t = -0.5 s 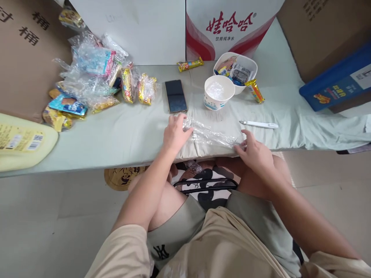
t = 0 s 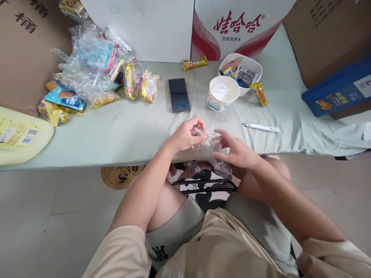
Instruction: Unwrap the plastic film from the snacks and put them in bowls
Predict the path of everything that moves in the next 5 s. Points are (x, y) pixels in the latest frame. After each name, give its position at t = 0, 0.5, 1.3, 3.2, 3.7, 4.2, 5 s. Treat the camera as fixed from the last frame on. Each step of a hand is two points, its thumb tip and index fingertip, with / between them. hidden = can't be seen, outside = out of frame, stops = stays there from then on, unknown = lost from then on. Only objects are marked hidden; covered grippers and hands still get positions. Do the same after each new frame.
bundle of yellow snack bars: (149, 86) (149, 86) (149, 86) (149, 86) (147, 88) (207, 85) (226, 118)
left hand: (208, 135)/(202, 129) (208, 128)/(206, 132) (209, 136)/(210, 124) (220, 121)/(218, 123) (209, 136)/(211, 139) (199, 118)/(201, 123) (233, 129)/(225, 116)
right hand: (216, 153)/(215, 141) (219, 129)/(216, 129) (217, 134)/(218, 134) unknown

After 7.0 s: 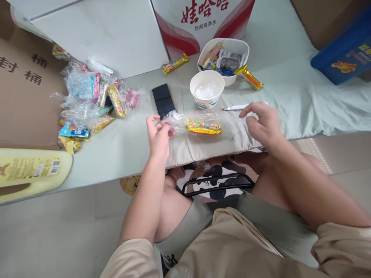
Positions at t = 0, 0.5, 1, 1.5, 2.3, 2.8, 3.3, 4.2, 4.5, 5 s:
bundle of yellow snack bars: (203, 127) (201, 138) (209, 134) (208, 140) (205, 139) (251, 37) (224, 54) stops
clear plastic film: (181, 124) (184, 140) (189, 139) (193, 138) (192, 127) (183, 133) (185, 131) (188, 130) (188, 134) (194, 132)
gold and orange snack bar: (250, 77) (250, 77) (250, 77) (250, 77) (250, 77) (250, 77) (245, 78) (237, 52) stops
left hand: (172, 124)/(167, 118) (175, 130)/(173, 137) (180, 127)/(184, 137) (188, 126)/(188, 132) (180, 111)/(178, 121) (157, 111)/(155, 120) (161, 116)/(158, 122) (184, 150)/(182, 136) (166, 146)/(176, 142) (163, 136)/(161, 137)
right hand: (246, 119)/(240, 120) (214, 143)/(205, 143) (231, 120)/(225, 124) (216, 142)/(205, 137) (214, 140)/(203, 132) (225, 62)/(241, 41) (245, 88)/(247, 83) (207, 141)/(201, 136) (210, 150)/(207, 148) (227, 118)/(229, 121)

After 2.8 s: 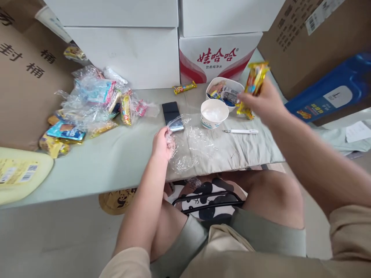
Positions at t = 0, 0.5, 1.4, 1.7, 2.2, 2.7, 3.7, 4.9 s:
bundle of yellow snack bars: (253, 86) (229, 92) stops
clear plastic film: (191, 148) (195, 146) (195, 146) (197, 149) (204, 148) (201, 151) (213, 140) (210, 154)
gold and orange snack bar: (246, 111) (242, 110) (238, 91) stops
left hand: (171, 126)/(167, 133) (174, 130)/(170, 136) (190, 164)/(189, 150) (176, 159)/(185, 156) (176, 149)/(172, 150) (184, 154)/(184, 147) (207, 143)/(205, 141) (205, 148)/(200, 145)
right hand: (234, 99)/(246, 88) (242, 117)/(244, 114) (211, 157)/(205, 152) (216, 166)/(212, 164) (232, 140)/(233, 142) (222, 147)/(213, 134) (212, 146)/(222, 147) (221, 138)/(214, 141)

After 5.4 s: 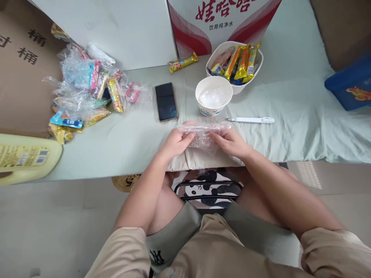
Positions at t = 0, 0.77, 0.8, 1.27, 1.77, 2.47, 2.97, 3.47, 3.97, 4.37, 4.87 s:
bundle of yellow snack bars: (115, 95) (115, 95) (115, 95) (115, 95) (115, 95) (134, 82) (212, 130) (209, 127) (194, 123) (197, 140) (219, 138)
clear plastic film: (203, 136) (201, 136) (201, 136) (221, 115) hidden hidden hidden hidden hidden hidden hidden
clear plastic film: hidden hidden hidden hidden hidden hidden hidden hidden hidden (186, 127) (200, 142)
white utility knife: (252, 120) (252, 120) (252, 120) (252, 120) (252, 120) (252, 120) (252, 120) (245, 122) (221, 149) (269, 125) (269, 125)
left hand: (198, 133)/(198, 130) (210, 143)/(206, 129) (211, 143)/(209, 130) (191, 132)/(192, 124) (176, 135)/(170, 142) (181, 137)/(180, 139) (218, 136)/(222, 132) (212, 135)/(202, 117) (200, 126)/(190, 111) (179, 118)/(179, 122) (190, 140)/(192, 132)
right hand: (206, 136)/(207, 139) (205, 141)/(202, 141) (204, 142)/(200, 142) (212, 114)/(218, 109) (148, 74)/(141, 68) (146, 98)/(146, 97) (213, 142)/(211, 141) (249, 126)/(248, 123) (220, 153)/(228, 166) (210, 153)/(207, 141) (221, 162)/(218, 153)

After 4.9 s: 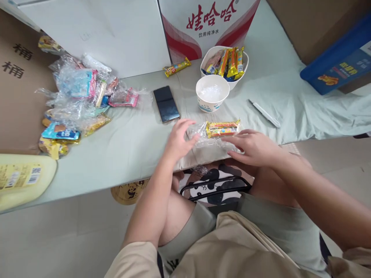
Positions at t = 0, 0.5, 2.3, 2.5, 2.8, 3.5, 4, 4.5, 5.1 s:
bundle of yellow snack bars: (223, 129) (217, 139) (228, 61) (226, 61) (234, 64) stops
clear plastic film: (206, 136) (208, 146) (211, 128) (210, 133) (203, 138) (216, 152) (188, 157) (204, 127) (206, 141)
left hand: (196, 135)/(196, 127) (197, 119)/(193, 127) (175, 114)/(172, 120) (177, 115)/(174, 121) (169, 118)/(170, 119) (191, 151)/(190, 151) (194, 123)/(196, 126) (200, 130)/(199, 123) (198, 131)/(195, 123)
right hand: (229, 151)/(223, 144) (225, 136)/(216, 132) (219, 65)/(218, 56) (215, 61)/(218, 53) (226, 124)/(219, 125) (242, 149)/(240, 149) (208, 161)/(214, 163) (217, 125)/(209, 114) (215, 131)/(217, 112)

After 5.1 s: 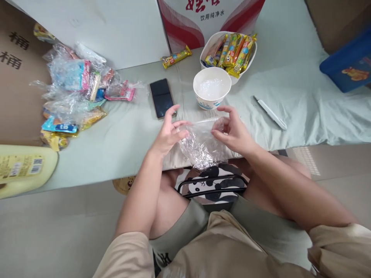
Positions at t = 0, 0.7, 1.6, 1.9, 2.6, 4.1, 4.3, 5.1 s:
clear plastic film: (201, 142) (203, 140) (211, 122) hidden hidden hidden hidden hidden
pink snack pack in plastic film: (120, 92) (120, 92) (120, 92) (120, 92) (119, 90) (205, 124) (203, 124) (194, 120)
white utility knife: (271, 114) (271, 114) (271, 114) (271, 114) (271, 114) (271, 114) (265, 109) (246, 115)
left hand: (191, 132)/(189, 121) (178, 125)/(178, 131) (191, 132)/(190, 127) (186, 129)/(187, 134) (189, 135)/(180, 140) (202, 128)/(199, 123) unknown
right hand: (210, 131)/(214, 110) (226, 124)/(215, 133) (215, 120)/(221, 117) (199, 97)/(200, 96) (116, 106)/(125, 93) (222, 117)/(224, 115) (262, 111)/(263, 103) (238, 124)/(238, 111)

